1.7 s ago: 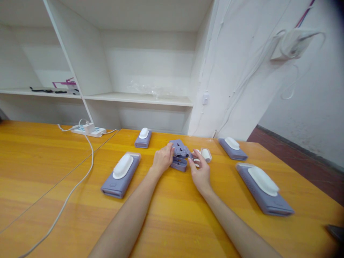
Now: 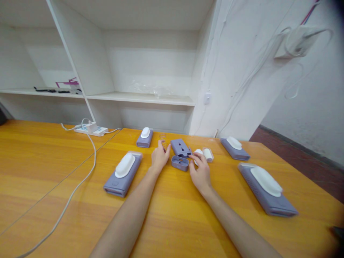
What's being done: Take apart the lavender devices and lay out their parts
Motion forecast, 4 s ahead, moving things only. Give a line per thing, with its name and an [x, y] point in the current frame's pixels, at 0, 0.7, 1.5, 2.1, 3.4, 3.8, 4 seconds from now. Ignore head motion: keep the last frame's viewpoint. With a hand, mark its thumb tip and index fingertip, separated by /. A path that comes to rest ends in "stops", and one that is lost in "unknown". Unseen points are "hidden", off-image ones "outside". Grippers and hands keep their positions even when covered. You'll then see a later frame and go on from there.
left hand: [170, 145]/[165, 142] [171, 148]/[166, 142] [173, 150]/[164, 138] [170, 150]/[169, 144] [172, 147]/[170, 141] [179, 153]/[181, 148] [179, 154]/[180, 148]
right hand: [192, 161]/[188, 156] [190, 161]/[188, 157] [190, 161]/[188, 155] [190, 161]/[188, 155] [188, 161]/[187, 155] [185, 162]/[184, 155] [184, 163]/[183, 155]

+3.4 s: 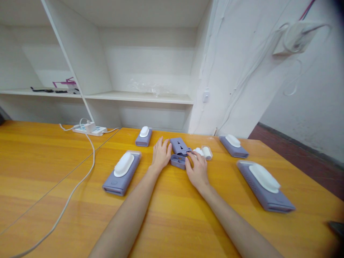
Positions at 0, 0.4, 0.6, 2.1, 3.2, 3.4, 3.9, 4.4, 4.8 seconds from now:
left hand: [171, 145]/[169, 140] [178, 152]/[180, 147] [178, 152]/[180, 147] [177, 151]/[176, 144] [184, 162]/[179, 146] [184, 161]/[180, 146] [183, 160]/[179, 146] stops
right hand: [187, 159]/[187, 153] [184, 161]/[183, 153] [183, 161]/[183, 154] [180, 165]/[179, 156] [187, 163]/[184, 154] [187, 163]/[184, 155] [187, 163]/[184, 158] stops

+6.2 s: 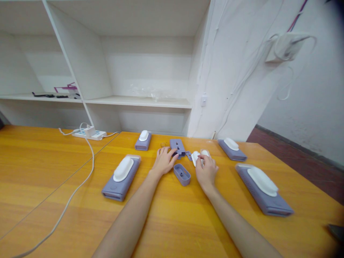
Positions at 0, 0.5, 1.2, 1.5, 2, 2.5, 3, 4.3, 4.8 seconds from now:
lavender device body: [177, 147] [177, 147] [177, 148] [178, 149] [182, 153] [183, 156] [182, 159] stops
white oval brush: [196, 158] [197, 158] [197, 159] [198, 158] [199, 152] [192, 152] [186, 155] stops
left hand: [178, 156]/[178, 150] [177, 158]/[177, 149] [177, 158]/[177, 150] [178, 158]/[180, 151] [183, 161]/[182, 154] [182, 160]/[179, 150] [184, 162]/[179, 149] [181, 157]/[178, 151] [180, 157]/[178, 150]
right hand: [200, 159]/[199, 157] [200, 159]/[200, 157] [197, 163]/[201, 155] [199, 159]/[200, 155] [201, 156]/[203, 152] [196, 158]/[196, 153] [191, 160]/[190, 155] [191, 160]/[191, 151] [192, 160]/[194, 151]

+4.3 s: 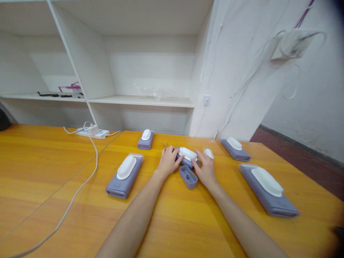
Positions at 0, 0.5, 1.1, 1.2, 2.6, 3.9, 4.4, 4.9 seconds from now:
lavender device body: [186, 159] [186, 159] [185, 159] [186, 159] [188, 159] [190, 160] [189, 159] [184, 149]
left hand: [183, 156]/[181, 150] [183, 156]/[180, 149] [188, 164]/[183, 149] [188, 164]/[183, 150] [187, 164]/[185, 152] [187, 164]/[184, 151] [186, 163]/[184, 151] [191, 166]/[179, 139]
right hand: [193, 159]/[194, 150] [194, 159]/[196, 150] [193, 159]/[193, 154] [192, 159]/[193, 154] [194, 156]/[196, 153] [190, 163]/[187, 152] [191, 161]/[186, 151] [189, 149]/[187, 146]

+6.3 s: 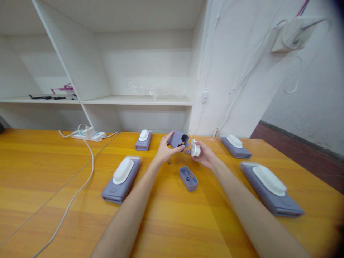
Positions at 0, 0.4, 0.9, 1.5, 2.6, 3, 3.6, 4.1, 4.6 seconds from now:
lavender device body: [179, 140] [174, 142] [182, 141] [180, 130] [181, 139] [183, 141] [183, 141] [188, 140] [188, 140]
white oval brush: [195, 149] [189, 157] [191, 158] [192, 159] [192, 159] [192, 159] [191, 159] [196, 153] [191, 144]
left hand: [183, 147]/[174, 132] [179, 148]/[169, 135] [187, 149]/[179, 135] [175, 129]/[178, 131] [186, 144]/[173, 135] [186, 148]/[175, 141] [186, 146]/[178, 142] [189, 151]/[191, 138] [189, 151]/[190, 141]
right hand: [192, 144]/[188, 147] [190, 163]/[189, 153] [191, 162]/[191, 152] [192, 162]/[192, 152] [192, 162]/[192, 153] [192, 163]/[192, 152] [192, 163]/[191, 152] [197, 157]/[196, 149] [197, 156]/[199, 144]

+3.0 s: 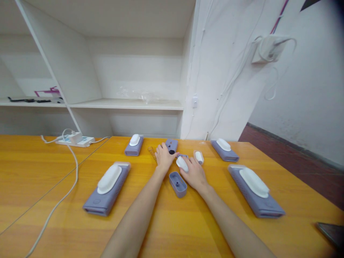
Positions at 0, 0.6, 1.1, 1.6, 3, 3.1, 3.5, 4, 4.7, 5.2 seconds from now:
white oval brush: [182, 164] [181, 164] [185, 157] [181, 149] [175, 140] [176, 140] [173, 139] stops
white cylindrical roller: [199, 158] [199, 158] [199, 158] [199, 158] [198, 156] [198, 156] [194, 153] [185, 152] [176, 146] [177, 144]
left hand: [177, 153]/[166, 146] [176, 151]/[169, 146] [179, 155]/[181, 142] [179, 156]/[181, 145] [174, 141]/[177, 138] [175, 142]/[178, 138] [184, 157]/[188, 150] [184, 157]/[183, 156] [176, 149]/[176, 149] [176, 150]/[177, 148]
right hand: [182, 167]/[182, 157] [182, 167]/[181, 157] [187, 162]/[186, 153] [187, 161]/[189, 149] [200, 164]/[201, 156] [200, 163]/[200, 157] [196, 158]/[197, 152] [188, 158]/[193, 147] [189, 161]/[187, 156] [187, 164]/[185, 159]

